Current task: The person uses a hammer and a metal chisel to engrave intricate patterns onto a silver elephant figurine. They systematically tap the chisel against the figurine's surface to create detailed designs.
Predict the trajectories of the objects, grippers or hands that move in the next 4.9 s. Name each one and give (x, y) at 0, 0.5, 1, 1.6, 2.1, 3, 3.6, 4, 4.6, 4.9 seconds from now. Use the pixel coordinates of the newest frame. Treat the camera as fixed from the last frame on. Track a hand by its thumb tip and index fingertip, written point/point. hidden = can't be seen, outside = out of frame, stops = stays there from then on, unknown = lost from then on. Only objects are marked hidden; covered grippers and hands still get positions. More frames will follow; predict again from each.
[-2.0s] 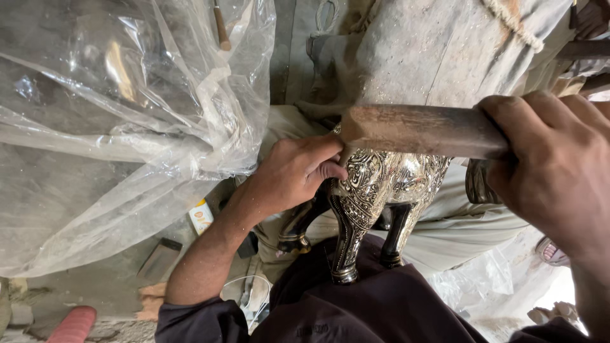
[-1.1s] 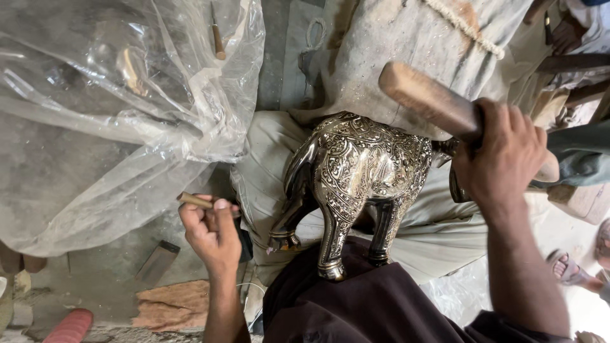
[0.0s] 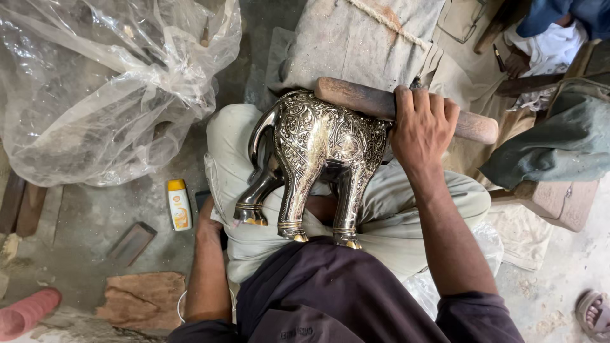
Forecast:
engraved silver elephant figurine: (331, 138) (332, 134) (330, 134) (331, 133) (332, 127) (334, 133) (334, 129) (332, 129) (326, 127) (326, 129)
wooden mallet stick: (406, 111) (408, 106) (408, 107) (409, 106) (413, 100) (411, 109) (414, 104) (415, 100) (398, 98) (394, 101)
small metal chisel: hidden hidden hidden hidden hidden hidden hidden hidden (172, 188) (218, 105)
left hand: (223, 176)/(237, 173) (222, 186)/(230, 180) (228, 175)/(229, 161) (217, 165)/(224, 157) (222, 175)/(225, 166) (213, 197)/(222, 191) (224, 233)/(219, 226) (231, 233)/(234, 220) (186, 184)/(176, 187) (229, 103)/(215, 102)
right hand: (408, 109)/(404, 92) (408, 108)/(406, 93) (412, 105)/(406, 91) (414, 109)/(408, 92) (422, 99)/(413, 91) (417, 104)/(412, 95) (430, 119)/(420, 103) (421, 115)/(413, 101) (406, 111)/(399, 90) (396, 109)/(394, 87)

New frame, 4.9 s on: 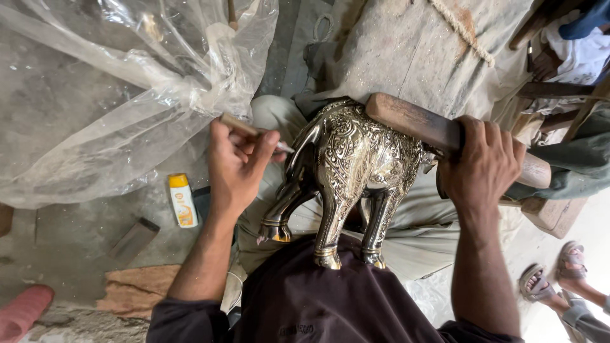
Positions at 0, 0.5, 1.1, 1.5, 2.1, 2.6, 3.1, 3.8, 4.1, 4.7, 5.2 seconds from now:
engraved silver elephant figurine: (368, 152) (363, 137) (372, 141) (374, 139) (372, 135) (372, 132) (369, 132) (369, 132) (370, 129) (371, 131) (380, 147)
wooden mallet stick: (457, 140) (463, 130) (486, 106) (460, 99) (463, 81) (464, 78) (462, 91) (473, 62) (474, 58) (476, 58) (487, 149)
small metal chisel: (255, 133) (328, 94) (348, 92) (347, 99) (341, 95) (341, 97) (340, 100) (333, 97) (336, 99) (331, 101) (334, 151)
left hand: (271, 134)/(250, 127) (341, 116)/(337, 94) (353, 112)/(349, 87) (350, 113)/(344, 100) (345, 110)/(341, 100) (346, 113)/(337, 100) (343, 115)/(335, 104) (336, 112)/(329, 103) (342, 115)/(332, 104) (341, 120)/(329, 106) (345, 167)/(341, 149)
right hand: (456, 148)/(464, 126) (450, 155)/(472, 126) (469, 133)/(485, 93) (468, 109)/(458, 69) (470, 86)/(472, 58) (476, 80)/(480, 45) (482, 92)/(475, 80) (467, 73)/(480, 47) (461, 71)/(473, 32) (466, 74)/(479, 45) (494, 160)/(500, 125)

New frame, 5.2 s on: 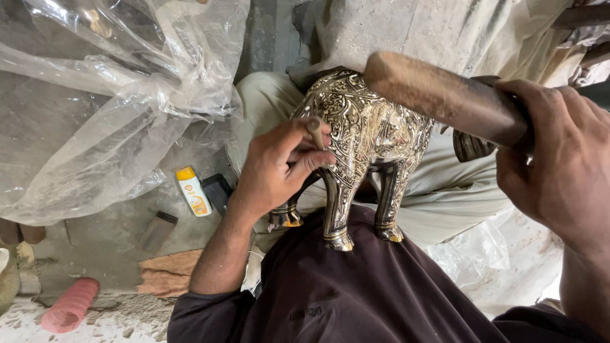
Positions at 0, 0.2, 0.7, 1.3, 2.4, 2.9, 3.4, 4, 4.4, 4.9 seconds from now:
engraved silver elephant figurine: (370, 129) (365, 130) (351, 144) (346, 148) (351, 141) (353, 143) (362, 133) (366, 134) (366, 133) (374, 133)
wooden mallet stick: (500, 116) (508, 142) (461, 87) (350, 64) (369, 52) (429, 76) (457, 174) (450, 199) (437, 199) (428, 212)
small metal chisel: (318, 139) (311, 157) (273, 128) (277, 132) (276, 129) (286, 134) (332, 196) (372, 199) stops
left hand: (333, 155)/(325, 136) (326, 165)/(314, 154) (297, 136)/(273, 116) (292, 133)/(268, 116) (300, 137)/(277, 126) (304, 145)/(285, 135) (343, 217)/(333, 192) (363, 209)/(362, 201) (364, 213)/(362, 201) (368, 220)/(364, 202)
right hand: (510, 128)/(516, 85) (515, 162)/(525, 118) (486, 109)/(480, 60) (314, 65)/(321, 47) (395, 60)/(378, 28) (407, 63)/(382, 56) (458, 189)/(467, 155) (428, 223)/(439, 195) (426, 223)/(431, 198) (423, 221)/(427, 198)

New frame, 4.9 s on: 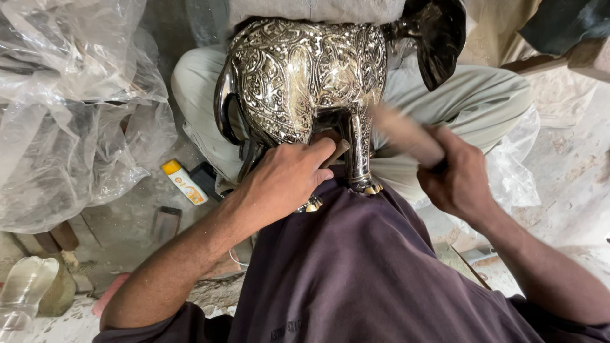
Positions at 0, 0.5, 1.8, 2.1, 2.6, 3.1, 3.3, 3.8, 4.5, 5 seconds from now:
engraved silver elephant figurine: (311, 73) (309, 72) (319, 65) (317, 69) (321, 67) (320, 67) (319, 69) (321, 73) stops
wooden mallet stick: (429, 152) (419, 156) (433, 148) (422, 160) (438, 157) (430, 160) (436, 145) (419, 164) (422, 155) (421, 142)
small metal chisel: (335, 154) (333, 158) (325, 164) (322, 170) (325, 174) (322, 178) (322, 170) (319, 172) (321, 166) (320, 164)
left hand: (334, 175)/(325, 157) (332, 180)/(322, 159) (327, 184)/(315, 165) (322, 190)/(310, 174) (325, 193)/(316, 170) (321, 195)/(315, 176) (320, 189)/(310, 172) (319, 190)/(307, 172) (320, 189)/(310, 167) (321, 186)/(307, 166)
right hand: (425, 165)/(424, 136) (422, 169)/(417, 139) (427, 165)/(424, 141) (425, 162)/(420, 138) (423, 163)/(430, 140) (420, 165)/(419, 146) (419, 169)/(423, 146) (426, 165)/(427, 140) (413, 169)/(415, 145) (425, 158)/(420, 135)

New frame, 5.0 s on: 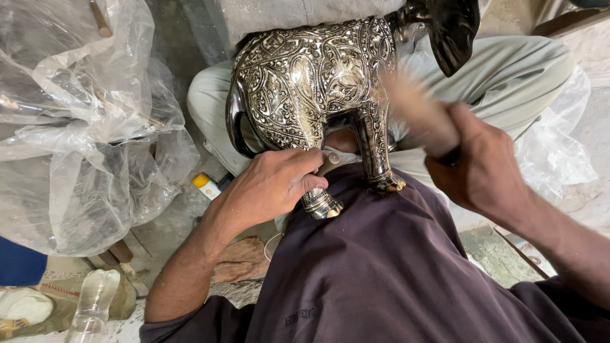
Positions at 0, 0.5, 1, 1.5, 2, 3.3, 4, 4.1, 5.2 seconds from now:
wooden mallet stick: (434, 129) (431, 140) (431, 145) (426, 138) (438, 127) (429, 131) (427, 128) (429, 128) (428, 114)
small metal chisel: (326, 166) (325, 167) (325, 167) (321, 163) (319, 159) (311, 152) (314, 150) (309, 151) (304, 144)
left hand: (328, 188)/(313, 169) (326, 188)/(313, 170) (324, 185)/(315, 167) (321, 179)/(319, 164) (319, 175)/(316, 160) (317, 167)/(309, 155) (316, 168)/(311, 152) (316, 165)/(311, 150) (309, 161)/(303, 149)
right hand: (441, 144)/(431, 122) (435, 142)/(428, 129) (433, 142)/(429, 126) (429, 149)/(428, 130) (438, 142)/(435, 125) (435, 134)/(432, 115) (428, 130)/(427, 111) (433, 122)/(431, 107) (426, 120)/(430, 90)

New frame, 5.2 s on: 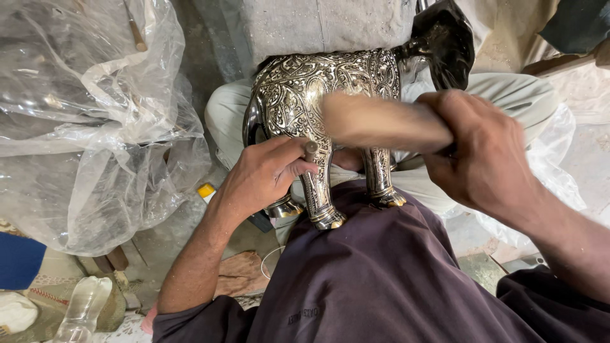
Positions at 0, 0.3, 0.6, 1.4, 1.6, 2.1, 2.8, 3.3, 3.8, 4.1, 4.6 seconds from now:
engraved silver elephant figurine: (324, 91) (326, 93) (324, 88) (320, 78) (319, 78) (328, 100) (335, 143) (397, 201) (398, 202) (383, 183) (384, 163)
wooden mallet stick: (424, 129) (448, 126) (420, 119) (403, 102) (425, 96) (474, 30) (462, 67) (516, 146) (485, 195) (459, 185) (494, 163)
small metal chisel: (309, 153) (305, 155) (300, 152) (296, 147) (295, 146) (214, 141) (225, 176) (334, 266) (334, 262) (349, 243) (342, 189)
left hand: (313, 169)/(308, 158) (311, 167)/(310, 147) (310, 165)/(305, 149) (304, 159)/(294, 146) (304, 157)/(294, 145) (230, 149)/(230, 148) (240, 175)/(249, 175) (347, 277)/(338, 272) (346, 262)/(337, 250) (355, 247)/(346, 237) (343, 205)/(330, 182)
right hand: (423, 134)/(426, 107) (430, 123)/(427, 98) (420, 123)/(422, 96) (412, 93)/(401, 77) (404, 88)/(395, 70) (446, 74)/(487, 36) (454, 94)/(470, 49) (477, 165)/(510, 141) (454, 207)/(475, 177) (432, 199)/(459, 174) (466, 185)/(484, 150)

